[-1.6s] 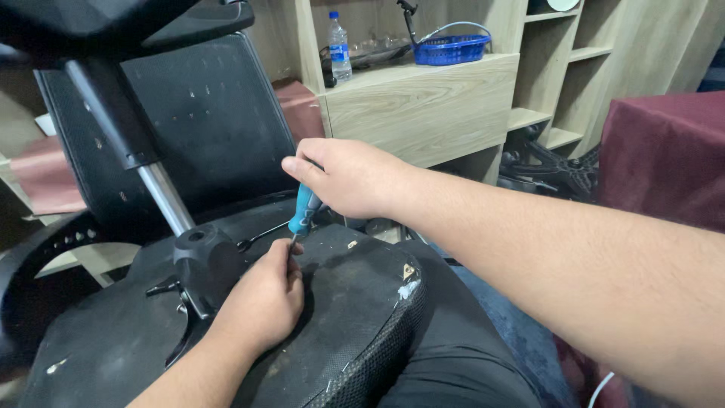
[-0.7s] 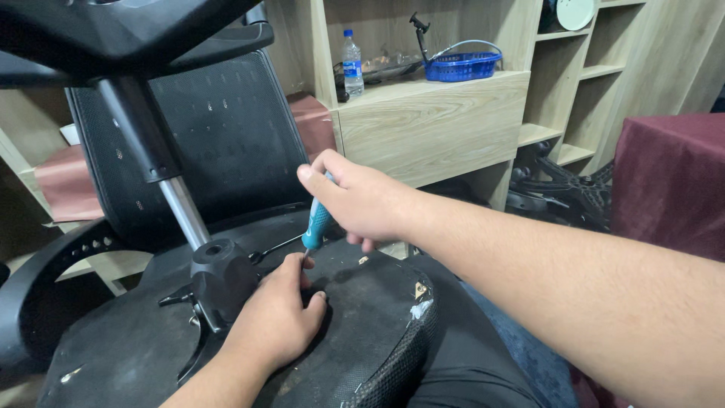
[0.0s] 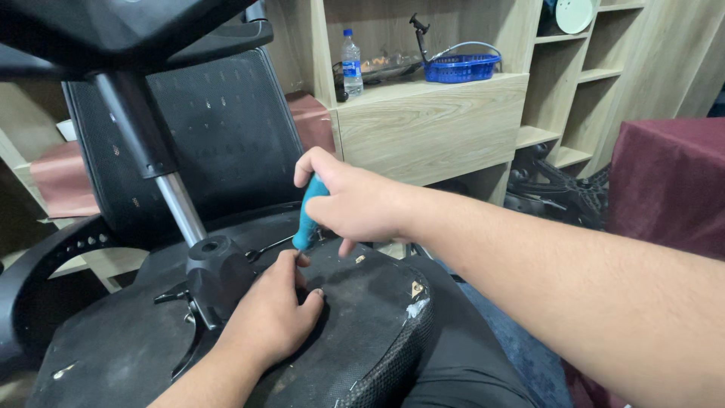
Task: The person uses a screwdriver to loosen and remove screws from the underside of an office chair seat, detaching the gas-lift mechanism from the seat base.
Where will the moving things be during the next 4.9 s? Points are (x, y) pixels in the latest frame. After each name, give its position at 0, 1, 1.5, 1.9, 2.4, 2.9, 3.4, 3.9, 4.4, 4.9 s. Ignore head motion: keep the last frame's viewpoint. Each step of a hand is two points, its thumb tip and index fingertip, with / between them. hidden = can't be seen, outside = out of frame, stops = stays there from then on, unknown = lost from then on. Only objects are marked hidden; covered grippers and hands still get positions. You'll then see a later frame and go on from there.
right hand: (311, 208)/(299, 187) (304, 220)/(283, 195) (305, 224)/(304, 198) (309, 213)/(296, 176) (310, 213)/(292, 183) (306, 214)/(299, 194) (304, 205)/(317, 181) (294, 198)/(312, 196) (304, 208)/(309, 191) (307, 210)/(307, 183)

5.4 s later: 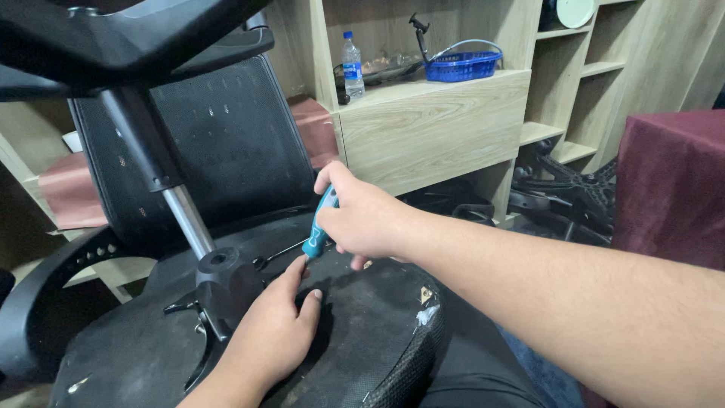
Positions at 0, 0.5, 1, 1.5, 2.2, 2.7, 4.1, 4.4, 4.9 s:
teal-handled screwdriver: (317, 237) (321, 239) (317, 244) (315, 243) (312, 240) (312, 242) (300, 251) stops
left hand: (318, 294)/(304, 254) (320, 303)/(306, 260) (326, 308)/(306, 261) (326, 311)/(304, 262) (328, 307)/(304, 261) (322, 311)/(299, 262) (322, 308)/(297, 275) (321, 308)/(295, 275) (325, 309)/(302, 269)
right hand: (323, 218)/(321, 197) (319, 210)/(329, 211) (308, 214)/(329, 214) (313, 205)/(318, 209) (311, 221)/(315, 194) (304, 207)/(319, 212) (290, 217)/(299, 218) (309, 234)/(294, 202) (294, 216)/(302, 211)

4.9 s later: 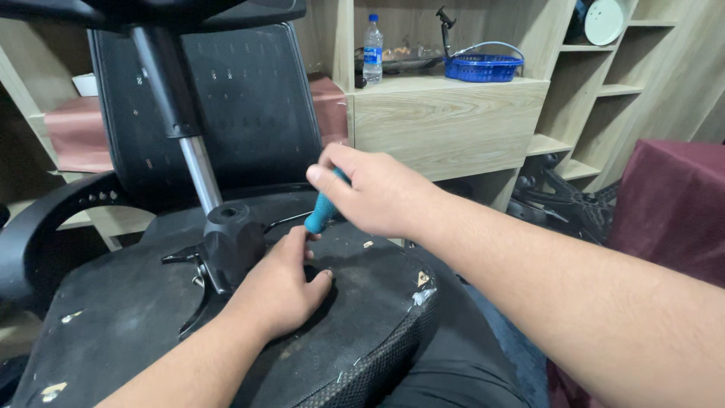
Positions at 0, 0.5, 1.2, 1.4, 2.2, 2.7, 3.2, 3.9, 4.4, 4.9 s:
right hand: (318, 178)/(324, 176) (323, 169)/(328, 182) (325, 171)/(335, 180) (325, 191)/(324, 170) (315, 179)/(324, 178) (316, 186)/(326, 165) (326, 182)/(323, 177) (323, 193)/(291, 176) (336, 201)/(305, 180) (331, 193)/(304, 176)

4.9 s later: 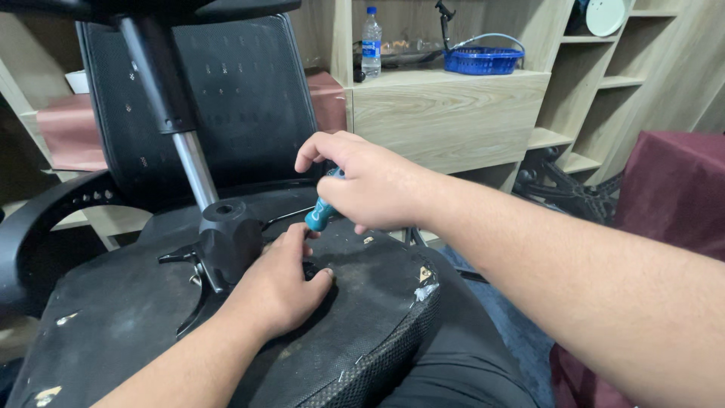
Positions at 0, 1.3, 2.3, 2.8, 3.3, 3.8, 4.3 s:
right hand: (333, 189)/(305, 171) (326, 199)/(302, 187) (319, 187)/(307, 183) (319, 191)/(292, 164) (321, 183)/(310, 173) (319, 174)/(314, 176) (323, 183)/(309, 184)

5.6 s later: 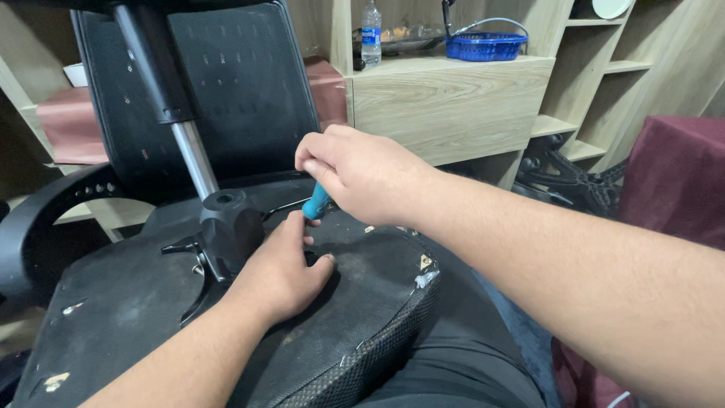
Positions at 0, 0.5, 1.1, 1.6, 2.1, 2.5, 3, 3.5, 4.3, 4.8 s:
right hand: (315, 169)/(308, 170) (325, 173)/(301, 163) (319, 185)/(288, 170) (310, 169)/(300, 168) (317, 172)/(312, 175) (316, 170)/(305, 174) (314, 168)/(303, 174) (315, 171)/(309, 179) (312, 178)/(299, 165) (318, 169)/(311, 163)

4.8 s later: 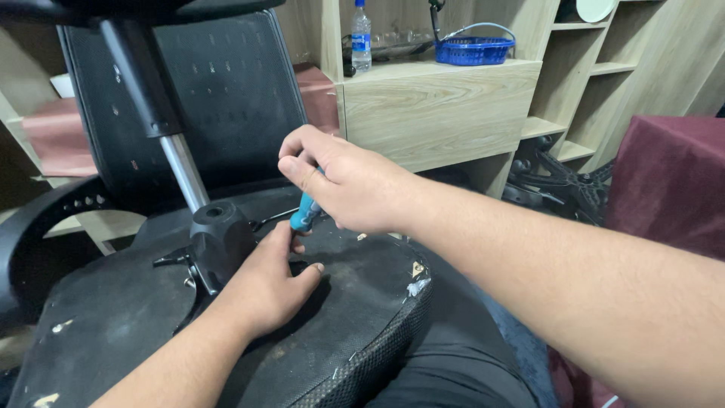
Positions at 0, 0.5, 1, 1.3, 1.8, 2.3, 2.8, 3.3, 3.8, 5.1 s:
left hand: (322, 270)/(300, 237) (318, 272)/(295, 243) (314, 267)/(294, 242) (300, 256)/(301, 232) (312, 261)/(298, 212) (316, 271)/(294, 221) (317, 269)/(296, 229) (322, 268)/(297, 234) (321, 263)/(299, 241) (318, 258)/(298, 236)
right hand: (306, 181)/(299, 174) (305, 184)/(305, 168) (294, 171)/(317, 175) (299, 183)/(293, 164) (321, 194)/(318, 162) (319, 189)/(324, 160) (320, 177)/(321, 171) (322, 186)/(326, 169) (319, 188)/(327, 179) (313, 180)/(321, 181)

